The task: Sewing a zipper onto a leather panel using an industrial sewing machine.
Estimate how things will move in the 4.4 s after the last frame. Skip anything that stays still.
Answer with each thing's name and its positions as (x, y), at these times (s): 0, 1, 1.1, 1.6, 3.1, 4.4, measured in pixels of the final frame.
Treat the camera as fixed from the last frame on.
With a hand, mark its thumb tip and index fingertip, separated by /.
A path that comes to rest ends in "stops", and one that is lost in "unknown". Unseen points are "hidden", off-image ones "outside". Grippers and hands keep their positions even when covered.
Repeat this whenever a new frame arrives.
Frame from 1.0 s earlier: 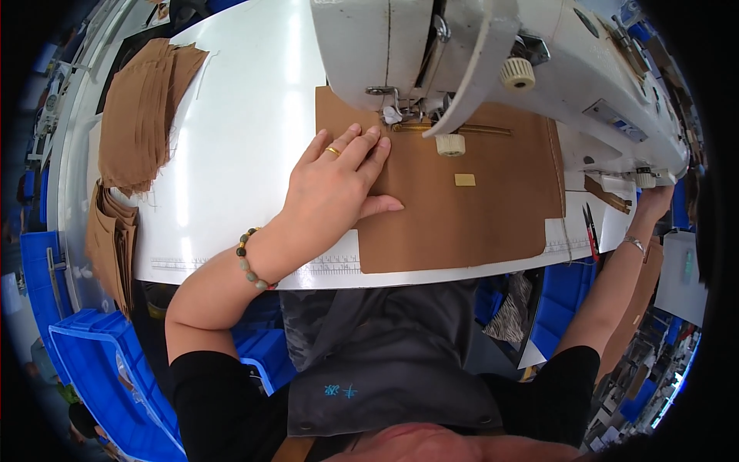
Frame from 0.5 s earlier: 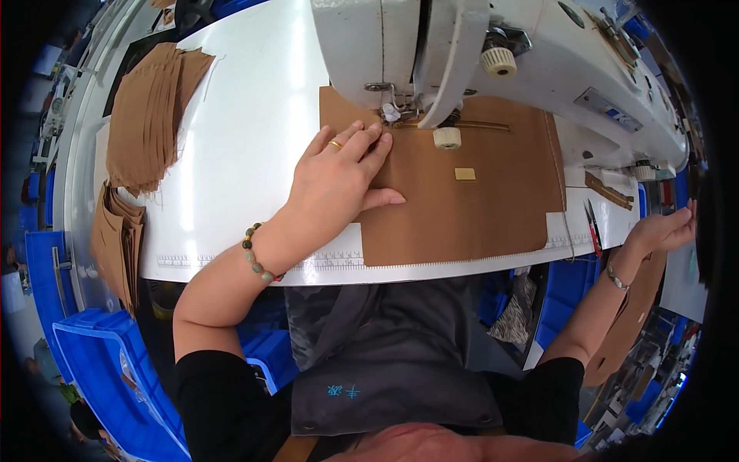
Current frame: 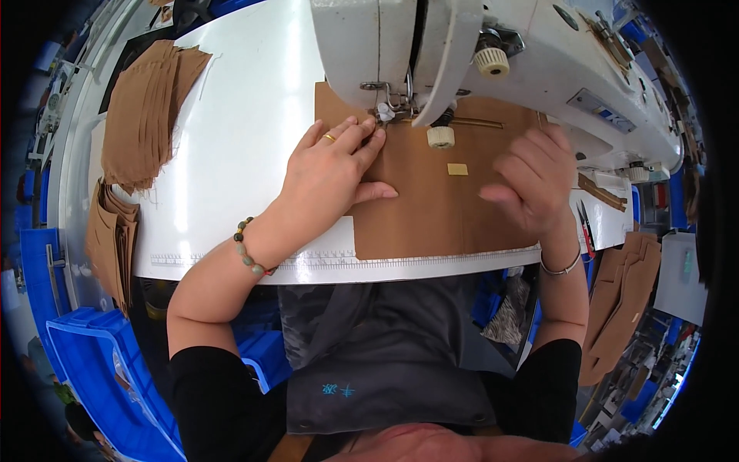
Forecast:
brown leather panel with zipper: (439, 170) (438, 167) (438, 167) (439, 165) (429, 215) (397, 242)
left hand: (387, 193)/(378, 131) (387, 189)/(378, 131) (387, 190)/(378, 131) (385, 187)/(377, 130) (357, 262)/(365, 208) (371, 295)/(366, 250)
right hand: (474, 194)/(504, 170) (456, 97)/(457, 88) (456, 97)/(457, 88) (415, 220)/(421, 198) (406, 244)/(427, 173) (420, 160)/(428, 148)

